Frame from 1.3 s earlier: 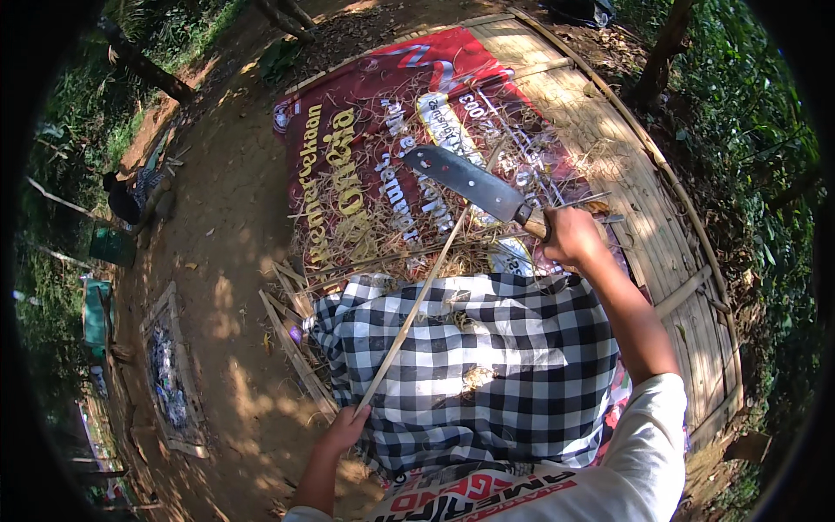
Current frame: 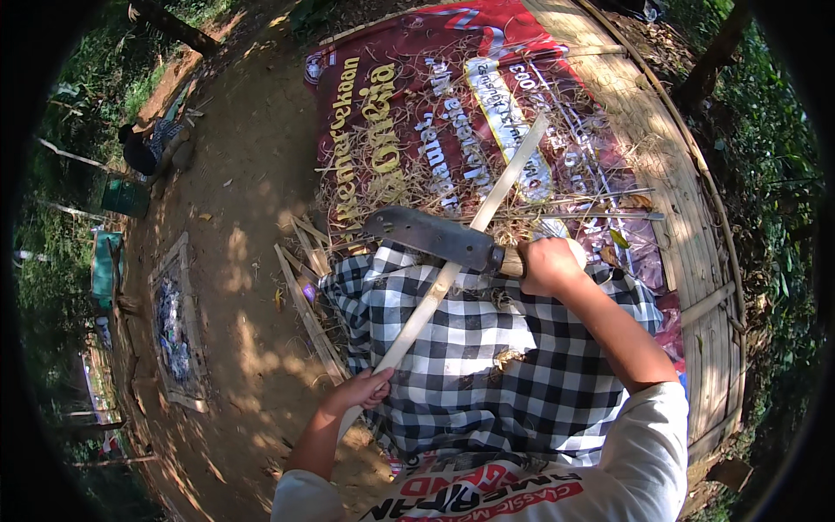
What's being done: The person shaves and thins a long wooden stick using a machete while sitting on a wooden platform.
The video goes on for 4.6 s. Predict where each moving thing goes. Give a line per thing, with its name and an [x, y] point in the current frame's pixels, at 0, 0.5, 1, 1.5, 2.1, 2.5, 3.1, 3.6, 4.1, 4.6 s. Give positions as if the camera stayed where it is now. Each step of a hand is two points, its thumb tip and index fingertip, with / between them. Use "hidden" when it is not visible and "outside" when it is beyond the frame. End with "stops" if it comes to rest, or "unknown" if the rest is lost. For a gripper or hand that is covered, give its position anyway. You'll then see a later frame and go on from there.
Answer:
machete with wooden handle: [457, 244] [451, 264] [521, 187] [541, 180] [555, 162] [578, 159] [606, 157] [523, 214] [455, 294] [453, 301]
long flat bamboo stick: [437, 290] [436, 291] [452, 271] [462, 267] [464, 268] [467, 266] [468, 271] [463, 256] [461, 274] [456, 286]
left hand: [391, 368]/[375, 393] [388, 371]/[374, 391] [392, 368]/[374, 386] [394, 361]/[376, 382] [394, 361]/[377, 383] [394, 362]/[376, 383] [396, 357]/[375, 378] [395, 360]/[383, 383] [405, 373]/[392, 387] [407, 375]/[396, 388]
right hand: [532, 276]/[534, 263] [528, 289]/[526, 271] [578, 238]/[581, 225] [599, 227]/[603, 217] [603, 219]/[608, 210] [619, 221]/[623, 213] [639, 211]/[647, 210] [590, 278]/[592, 262] [530, 323]/[528, 302] [529, 325]/[527, 304]

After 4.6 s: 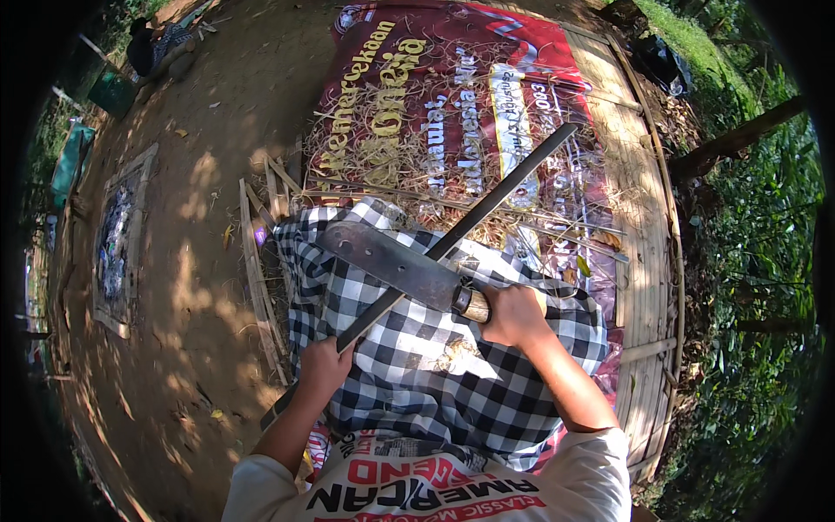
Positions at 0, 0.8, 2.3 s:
machete with wooden handle: [420, 277] [622, 216] [610, 215]
long flat bamboo stick: [424, 264] [443, 267] [439, 287]
left hand: [353, 341]/[338, 352] [359, 351]/[333, 357] [340, 356]/[331, 351]
right hand: [488, 320]/[490, 299] [618, 277]/[622, 277] [599, 277]/[603, 273]

